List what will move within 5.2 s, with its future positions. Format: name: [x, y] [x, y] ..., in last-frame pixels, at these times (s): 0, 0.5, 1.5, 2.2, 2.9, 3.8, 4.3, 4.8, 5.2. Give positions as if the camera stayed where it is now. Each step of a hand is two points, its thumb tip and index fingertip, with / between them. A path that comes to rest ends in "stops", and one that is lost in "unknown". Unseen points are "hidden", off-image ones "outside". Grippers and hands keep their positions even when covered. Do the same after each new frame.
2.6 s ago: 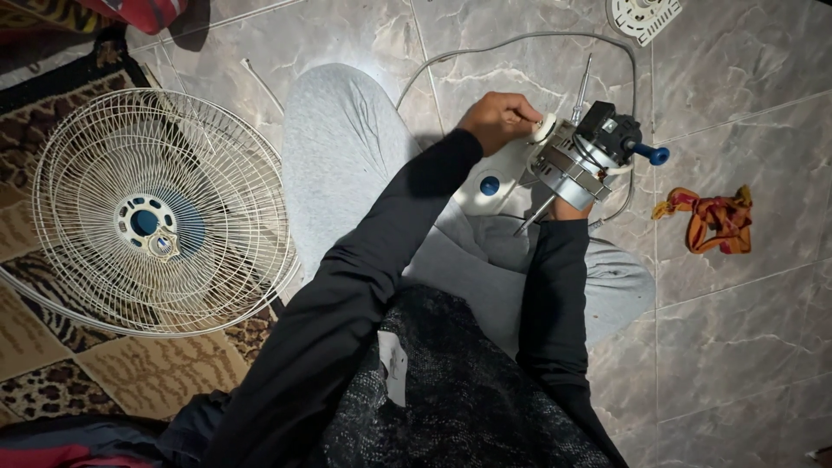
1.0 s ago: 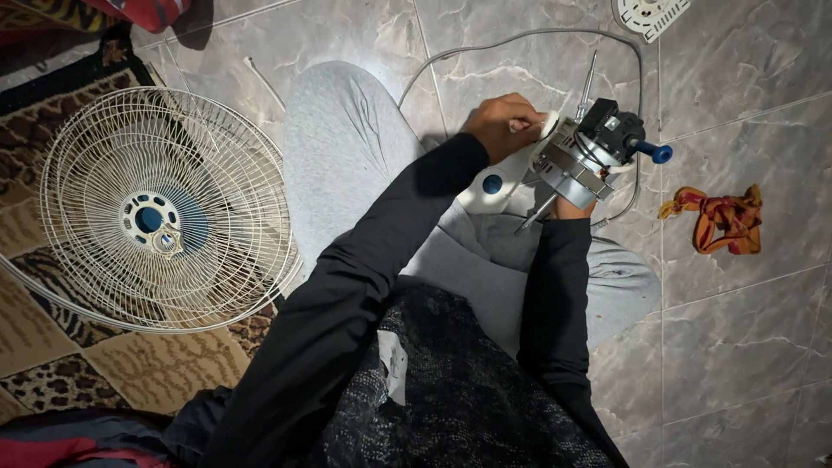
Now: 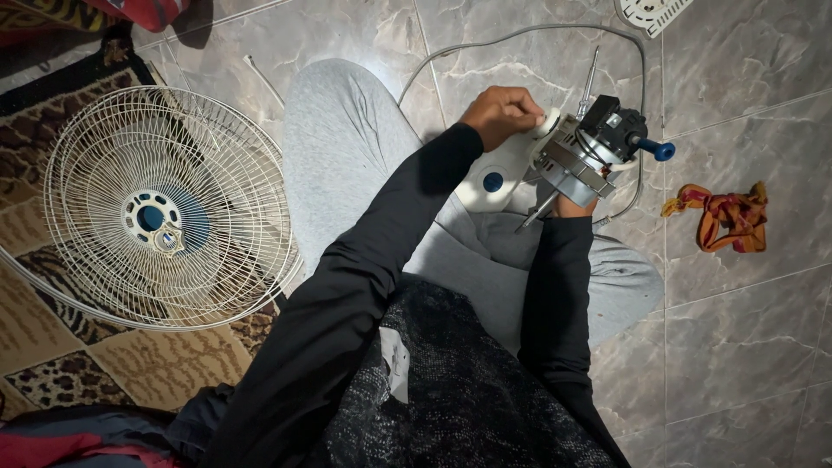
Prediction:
table fan body with exposed motor: [577, 157] [575, 158] [573, 155] [573, 156] [575, 160] [560, 180] [569, 184] [580, 189] [586, 178]
left hand: [539, 118]/[538, 120] [546, 117]/[536, 118] [536, 118]/[538, 116] [535, 121]/[540, 111] [539, 126]/[541, 119] [531, 154]/[539, 132] [534, 168]/[565, 116] [554, 183]/[568, 110] [559, 184]/[563, 110]

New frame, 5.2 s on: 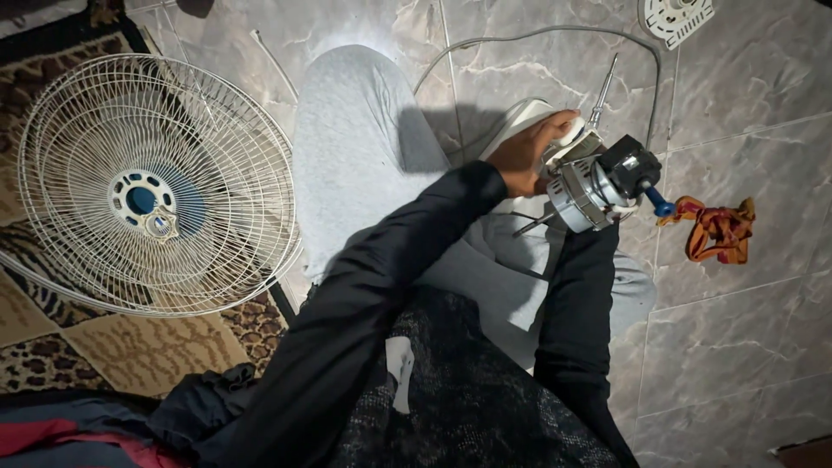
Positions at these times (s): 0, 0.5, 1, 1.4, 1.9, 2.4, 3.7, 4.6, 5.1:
table fan body with exposed motor: [588, 183] [581, 183] [571, 184] [526, 184] [477, 169] [439, 164] [539, 230] [546, 239] [544, 234]
left hand: [561, 187]/[573, 115] [563, 182]/[575, 116] [557, 180]/[570, 128] [520, 180]/[533, 125] [499, 164]/[520, 116] [460, 152]/[473, 117] [540, 207]/[549, 162] [539, 221]/[564, 163] [542, 216]/[563, 163]
right hand: [574, 162]/[574, 151] [584, 162]/[583, 153] [578, 164]/[576, 156] [546, 169]/[548, 160] [518, 146]/[517, 143] [496, 149]/[493, 147] [570, 208]/[566, 196] [580, 213]/[584, 201] [579, 203]/[582, 192]

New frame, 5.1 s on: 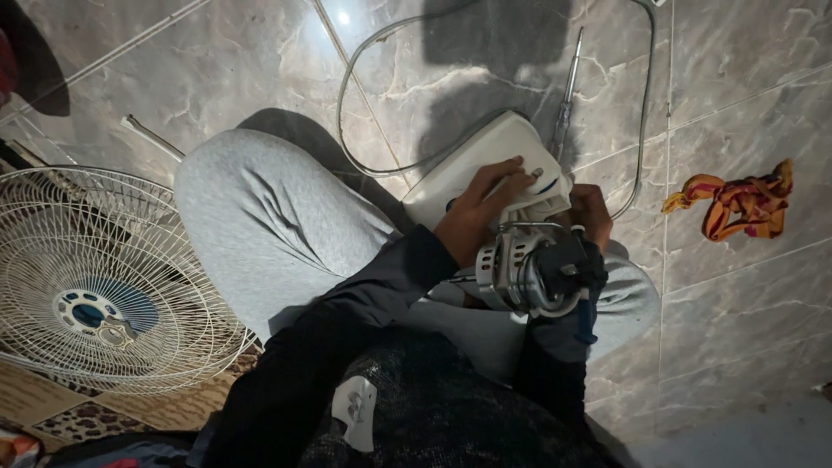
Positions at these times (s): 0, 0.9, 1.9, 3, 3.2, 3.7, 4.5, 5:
table fan body with exposed motor: [524, 252] [507, 249] [446, 230] [377, 161] [381, 154] [382, 128] [365, 99] [362, 91]
left hand: [520, 233]/[532, 178] [511, 231]/[523, 198] [464, 196]/[469, 169] [411, 141]/[442, 112] [411, 163]/[441, 113] [418, 156]/[434, 93] [395, 76]/[413, 64] [396, 71]/[419, 68]
right hand: [564, 207]/[568, 190] [541, 205]/[552, 189] [486, 193]/[484, 184] [446, 123]/[439, 122] [439, 136]/[451, 120] [430, 135]/[450, 112] [431, 111]/[433, 117] [418, 98]/[413, 84]

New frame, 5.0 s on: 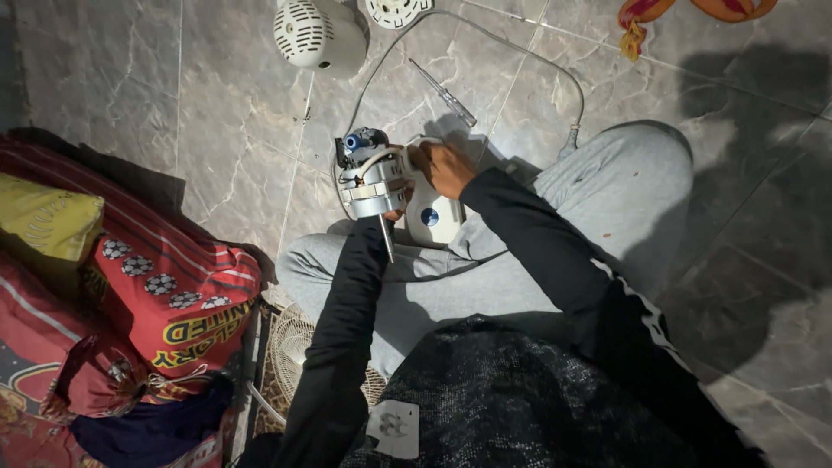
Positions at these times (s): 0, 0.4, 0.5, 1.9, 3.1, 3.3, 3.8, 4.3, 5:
table fan body with exposed motor: [380, 183] [379, 187] [379, 185] [393, 174] [413, 156] [411, 160] [403, 159] [378, 173] [382, 170]
left hand: [382, 159]/[398, 147] [385, 155]/[401, 142] [385, 153]/[401, 141] [435, 165]/[424, 129] [468, 159]/[456, 135] [452, 172]/[418, 118] [476, 123]/[460, 89] [494, 105]/[481, 78] [500, 101]/[475, 65]
right hand: [419, 161]/[414, 157] [414, 166]/[414, 156] [417, 162]/[422, 155] [427, 163]/[423, 154] [453, 134]/[453, 118] [468, 127]/[462, 109] [485, 145]/[488, 123] [497, 125]/[495, 49] [497, 107]/[504, 84]

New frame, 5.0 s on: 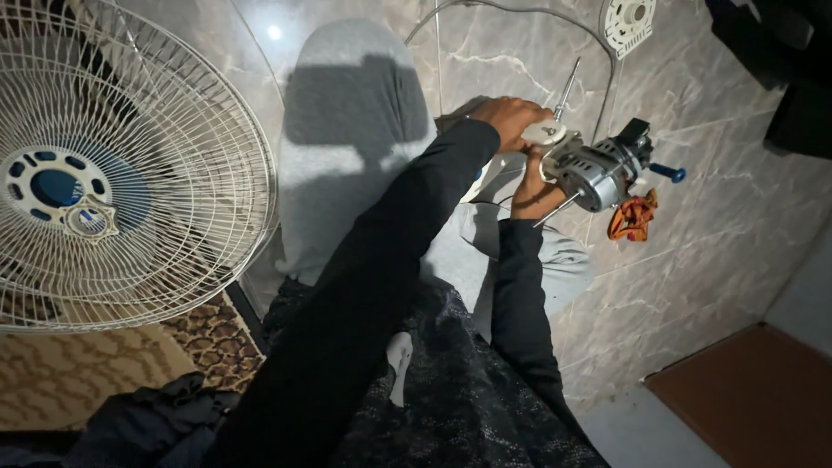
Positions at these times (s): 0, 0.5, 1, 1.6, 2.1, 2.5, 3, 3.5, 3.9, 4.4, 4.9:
orange and red cloth: [633, 217] [633, 217] [633, 217] [633, 217] [633, 217] [633, 217] [633, 217] [634, 217] [630, 244] [627, 245] [609, 193]
left hand: [533, 147]/[555, 113] [534, 148]/[556, 118] [532, 148]/[557, 117] [532, 148]/[556, 117] [529, 148]/[549, 118] [528, 147]/[545, 121] [491, 143]/[520, 104] [403, 101]/[415, 78] [538, 300]/[564, 260] [569, 190]/[565, 181] outside/[445, 0]
right hand: [536, 152]/[546, 143] [550, 169]/[584, 165] [562, 169]/[624, 192] [566, 177]/[607, 195] [569, 179]/[610, 187] [572, 187]/[605, 187] [528, 196]/[529, 193] [608, 190]/[622, 187] [588, 242]/[596, 239] [522, 229]/[529, 206] [568, 202]/[586, 192]

